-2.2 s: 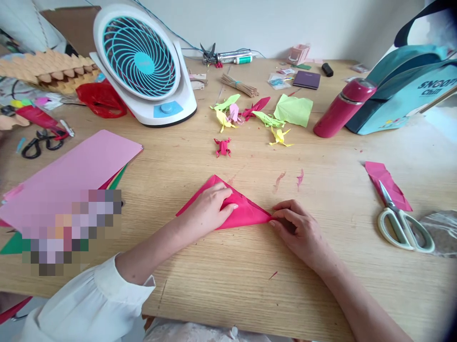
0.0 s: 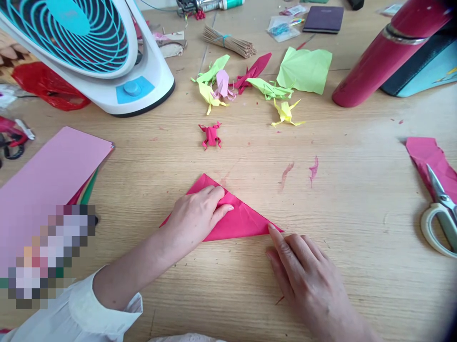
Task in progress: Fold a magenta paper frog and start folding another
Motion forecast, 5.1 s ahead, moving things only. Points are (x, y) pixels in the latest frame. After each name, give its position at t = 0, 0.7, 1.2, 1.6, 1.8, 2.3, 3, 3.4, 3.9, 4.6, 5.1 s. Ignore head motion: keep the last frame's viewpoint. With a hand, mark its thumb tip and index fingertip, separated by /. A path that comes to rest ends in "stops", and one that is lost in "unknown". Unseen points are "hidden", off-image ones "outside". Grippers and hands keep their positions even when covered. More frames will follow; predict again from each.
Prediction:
magenta origami paper sheet being folded: (230, 217) (217, 199) (223, 189) (224, 192) (227, 196) (211, 232) (216, 295) (216, 282) (211, 293) (223, 291) (227, 287)
left hand: (226, 206)/(219, 205) (250, 244)/(265, 234) (238, 234)/(270, 230) (231, 229)/(242, 188) (232, 241)/(246, 206) (243, 292)/(251, 262) (233, 245)/(230, 232) (221, 247)/(217, 232) (219, 245)/(223, 249) (242, 244)/(240, 260) (242, 249)/(242, 262)
right hand: (274, 254)/(266, 226) (276, 250)/(268, 227) (278, 241)/(270, 230) (275, 240)/(274, 231) (273, 247)/(269, 228) (266, 269)/(258, 273) (262, 306)/(251, 302) (271, 285)/(253, 289) (262, 297)/(254, 300) (269, 256)/(261, 261) (274, 256)/(272, 241)

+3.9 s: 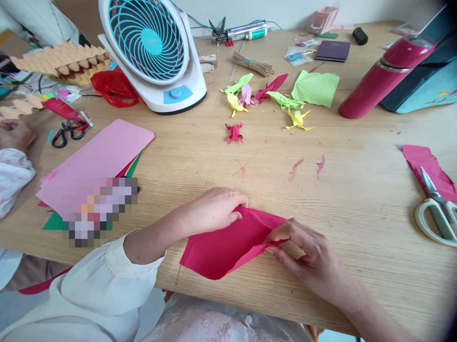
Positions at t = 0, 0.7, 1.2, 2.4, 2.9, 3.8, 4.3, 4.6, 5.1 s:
magenta origami paper sheet being folded: (232, 243) (242, 242) (246, 238) (262, 232) (274, 238) (249, 233) stops
left hand: (239, 212)/(241, 216) (260, 206)/(257, 221) (260, 211)/(259, 222) (261, 204)/(274, 204) (279, 238)/(263, 232) (255, 208)/(250, 214) (255, 203)/(250, 208) (253, 204)/(250, 208) (253, 204)/(255, 202)
right hand: (275, 245)/(269, 245) (280, 221)/(273, 225) (285, 218)/(284, 207) (307, 209)/(300, 201) (306, 205)/(309, 207) (313, 218)/(315, 225) (307, 215)/(313, 220) (305, 216)/(312, 218) (305, 216)/(314, 212)

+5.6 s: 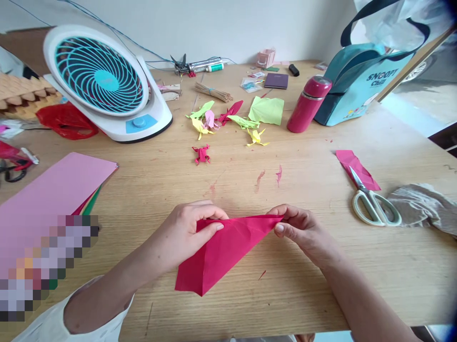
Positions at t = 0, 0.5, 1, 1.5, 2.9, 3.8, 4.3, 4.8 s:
magenta origami paper sheet being folded: (223, 248) (226, 251) (227, 252) (228, 252) (225, 250) (216, 245) (214, 240) (209, 224)
left hand: (221, 224)/(228, 227) (221, 231)/(231, 235) (222, 230)/(232, 234) (222, 233)/(231, 237) (222, 227)/(231, 230) (214, 219)/(212, 226) (221, 215)/(218, 218) (229, 260)/(241, 246)
right hand: (274, 226)/(271, 222) (277, 222)/(277, 224) (276, 221)/(281, 225) (279, 220)/(285, 224) (284, 214)/(286, 218) (271, 220)/(279, 223) (268, 236)/(250, 229) (264, 237)/(248, 228)

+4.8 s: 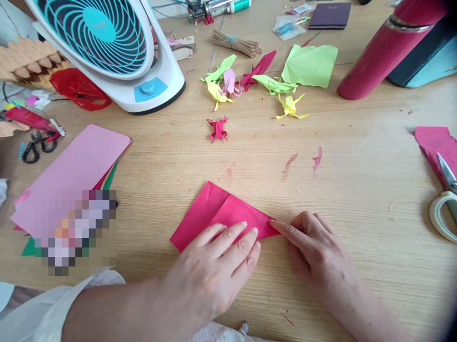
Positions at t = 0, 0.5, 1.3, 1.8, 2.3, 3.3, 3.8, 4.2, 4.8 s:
left hand: (245, 265)/(259, 246) (232, 252)/(259, 238) (222, 244)/(258, 235) unknown

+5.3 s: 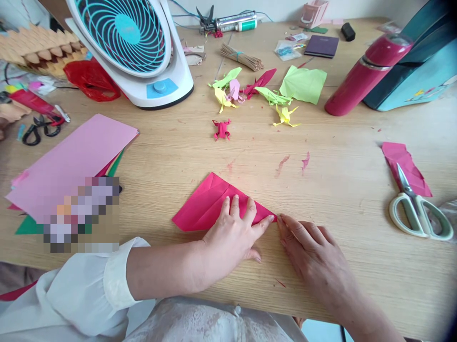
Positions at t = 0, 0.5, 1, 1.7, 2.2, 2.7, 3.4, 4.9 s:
left hand: (259, 256)/(270, 213) (258, 256)/(269, 213) (258, 252)/(253, 220) (256, 255)/(256, 221) (247, 260)/(258, 218) (232, 262)/(247, 224) unknown
right hand: (292, 245)/(279, 226) (279, 239)/(271, 222) (262, 234)/(247, 210) (264, 225)/(245, 205) (269, 224)/(244, 205) (272, 225)/(244, 206) (272, 221)/(250, 201) (268, 240)/(256, 210)

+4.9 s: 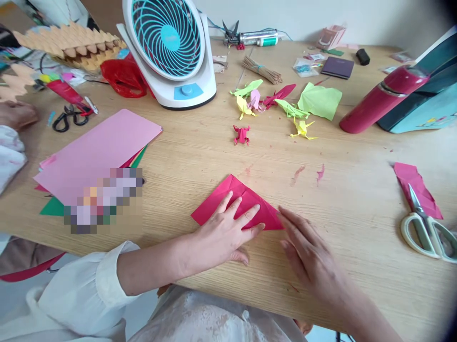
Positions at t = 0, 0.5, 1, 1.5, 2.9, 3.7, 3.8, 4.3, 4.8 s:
magenta origami paper sheet being folded: (234, 204) (231, 201) (231, 204) (231, 206) (233, 208) (237, 206) (238, 206) (241, 210) (256, 211)
left hand: (248, 263)/(264, 227) (249, 268)/(261, 226) (258, 279)/(257, 226) (257, 289)/(250, 227) (230, 294)/(224, 226) (243, 290)/(247, 228) (242, 291)/(246, 228) (221, 214)/(218, 191) (235, 201)/(234, 197)
right hand: (285, 243)/(277, 213) (265, 221)/(247, 201) (263, 222)/(246, 202) (266, 221)/(245, 203) (270, 221)/(246, 202) (268, 260)/(268, 223) (278, 256)/(283, 221) (297, 240)/(302, 211) (275, 206)/(272, 185)

